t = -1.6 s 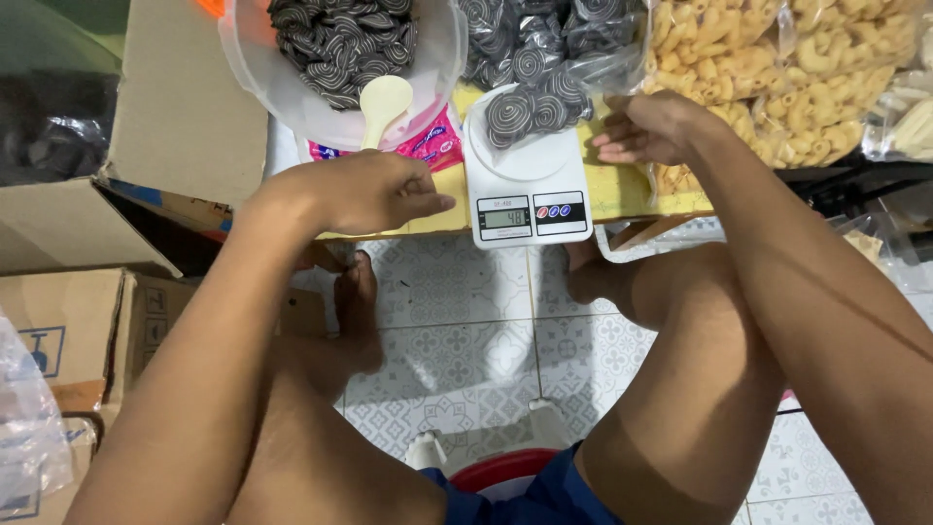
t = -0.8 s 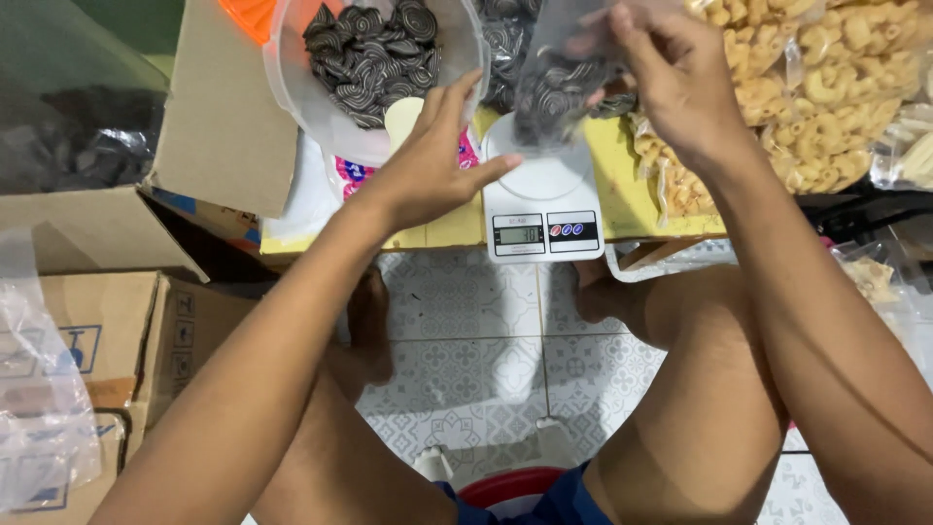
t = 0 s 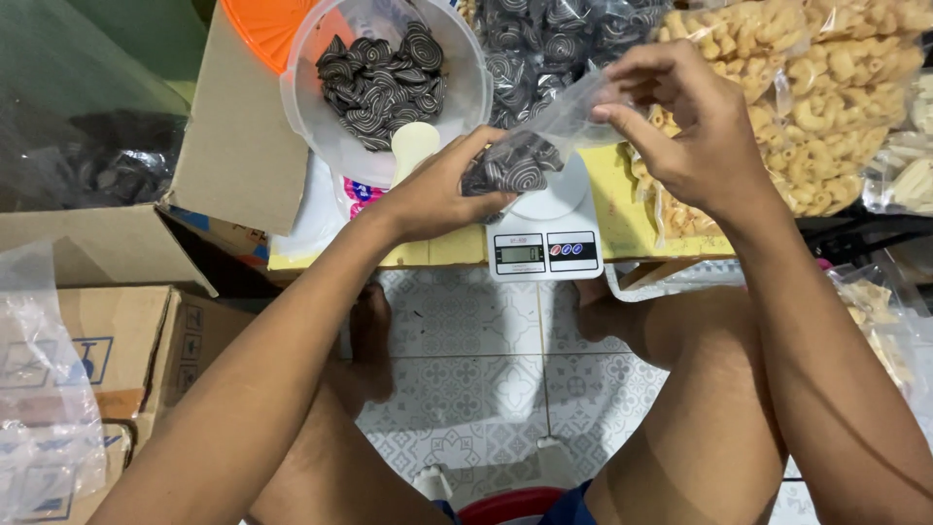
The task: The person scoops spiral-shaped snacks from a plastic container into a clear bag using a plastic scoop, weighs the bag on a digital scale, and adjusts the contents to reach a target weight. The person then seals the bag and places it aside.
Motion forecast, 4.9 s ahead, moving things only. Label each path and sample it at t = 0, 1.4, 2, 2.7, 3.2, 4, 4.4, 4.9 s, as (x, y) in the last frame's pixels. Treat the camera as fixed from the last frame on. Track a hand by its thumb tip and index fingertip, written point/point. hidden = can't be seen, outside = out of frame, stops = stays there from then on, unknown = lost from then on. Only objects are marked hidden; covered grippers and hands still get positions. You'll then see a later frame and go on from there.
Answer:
clear bag of dark spiral snacks: (522, 156) (514, 184) (505, 182) (506, 182) (508, 188) (504, 192) (507, 182) (492, 185)
left hand: (520, 200)/(520, 148) (527, 217)/(538, 159) (520, 212)/(526, 157) (510, 224)/(533, 167) (500, 227)/(514, 190) (505, 224)/(528, 180) (514, 217)/(531, 167) (515, 205)/(525, 162)
right hand: (597, 114)/(613, 72) (560, 176)/(550, 163) (539, 186)/(546, 164) (585, 149)/(574, 133) (549, 198)/(548, 172) (539, 200)/(532, 178) (560, 179)/(554, 157) (567, 157)/(547, 145)

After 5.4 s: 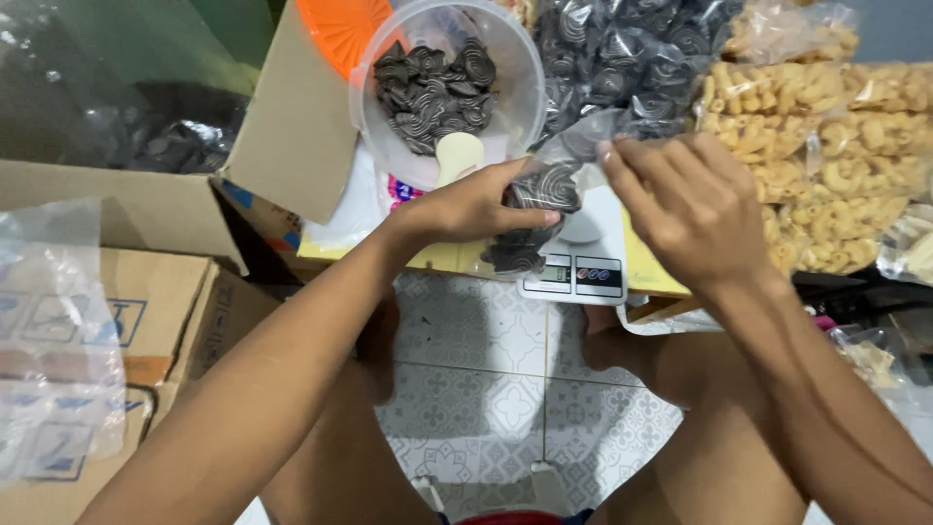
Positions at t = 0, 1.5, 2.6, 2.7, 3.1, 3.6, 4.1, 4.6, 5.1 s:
clear bag of dark spiral snacks: (539, 198) (558, 185) (596, 140) (586, 148) (575, 180) stops
left hand: (559, 221)/(564, 159) (569, 227)/(573, 192) (537, 162)/(531, 127) (534, 166)/(529, 125) (517, 158)/(525, 130) (484, 129)/(497, 101) stops
right hand: (615, 149)/(606, 147) (593, 152)/(571, 146) (658, 111)/(639, 134) (654, 141)/(647, 140) (681, 141)/(679, 170) (715, 147)/(706, 152) (696, 164)/(692, 171) (683, 170)/(686, 184) (674, 182)/(673, 192)

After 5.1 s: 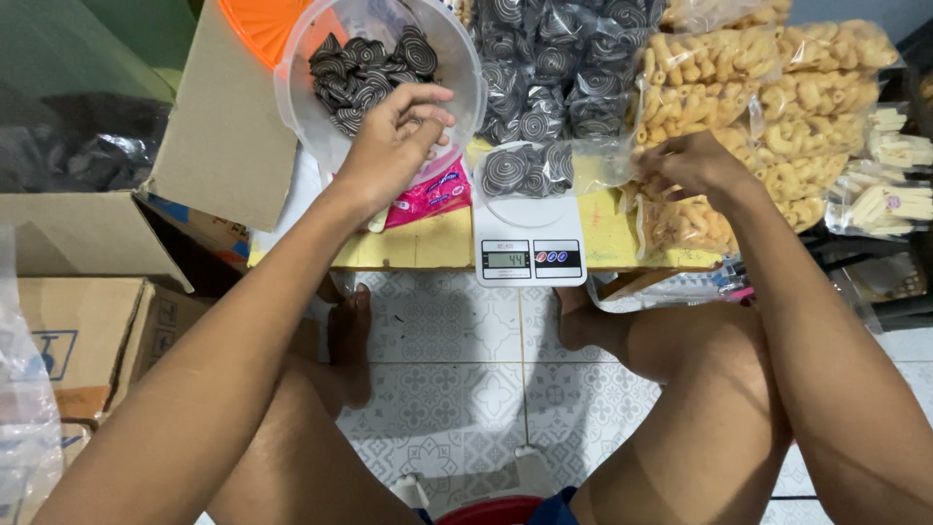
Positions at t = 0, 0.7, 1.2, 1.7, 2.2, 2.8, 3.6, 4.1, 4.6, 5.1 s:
clear bag of dark spiral snacks: (538, 168) (535, 188) (527, 174) (494, 138) (550, 81) (523, 126) (507, 118) (504, 122) (511, 105) (501, 103)
left hand: (440, 122)/(453, 98) (537, 201)/(514, 116) (548, 177)/(570, 149) (521, 111)/(525, 104) (495, 101)/(487, 70) (515, 113)/(520, 101) (541, 136)/(531, 84) (525, 111)/(527, 118) (510, 63)/(538, 100) (494, 47)/(517, 75)
right hand: (639, 161)/(638, 171) (591, 135)/(570, 131) (596, 110)/(582, 103) (539, 130)/(526, 124) (598, 48)/(580, 52) (566, 106)/(554, 99) (545, 94)/(529, 108) (528, 110)/(524, 81) (547, 83)/(528, 100) (541, 91)/(527, 122)

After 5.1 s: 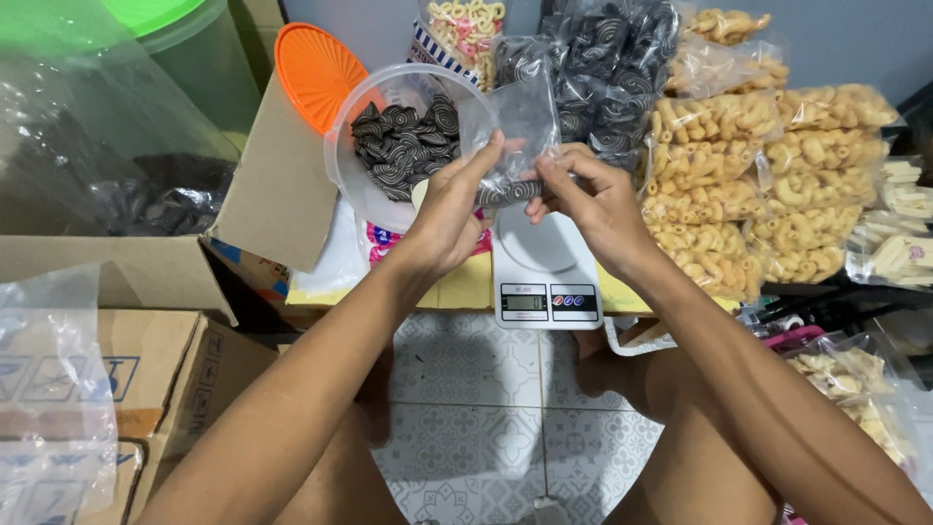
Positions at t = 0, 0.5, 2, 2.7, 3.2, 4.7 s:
clear bag of dark spiral snacks: (512, 168) (498, 175) (520, 157) (522, 158) (540, 222) (556, 148)
left hand: (505, 124)/(526, 144) (479, 124)/(489, 137) (500, 127)/(516, 128) (493, 126)/(511, 85) (495, 235)/(550, 201) (566, 159)/(521, 91)
right hand: (546, 158)/(535, 184) (535, 183)/(527, 196) (560, 112)/(554, 157) (552, 113)/(555, 168) (528, 166)/(513, 180) (563, 169)/(560, 151)

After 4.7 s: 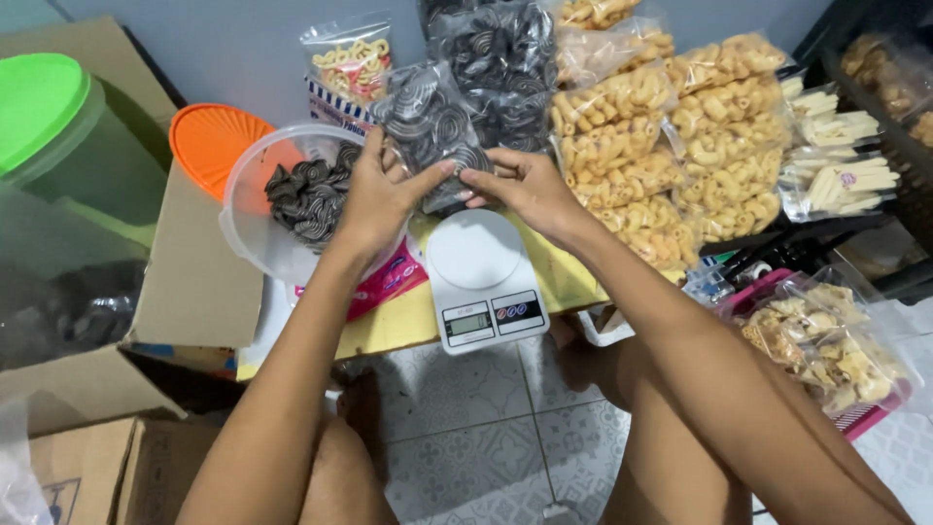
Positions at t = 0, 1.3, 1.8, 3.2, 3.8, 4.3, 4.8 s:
clear bag of dark spiral snacks: (442, 160) outside (574, 0) (577, 2) hidden hidden hidden
left hand: (463, 166)/(411, 114) (572, 55)/outside (560, 61)/outside (443, 105)/(439, 70) (171, 261)/(178, 264) (321, 376)/(304, 362) (292, 372)/(289, 363)
right hand: (465, 175)/(462, 158) (454, 346)/(461, 349) (479, 334)/(484, 343) (444, 288)/(445, 290) (423, 251)/(440, 260) (368, 349)/(394, 348) (372, 344)/(397, 341)

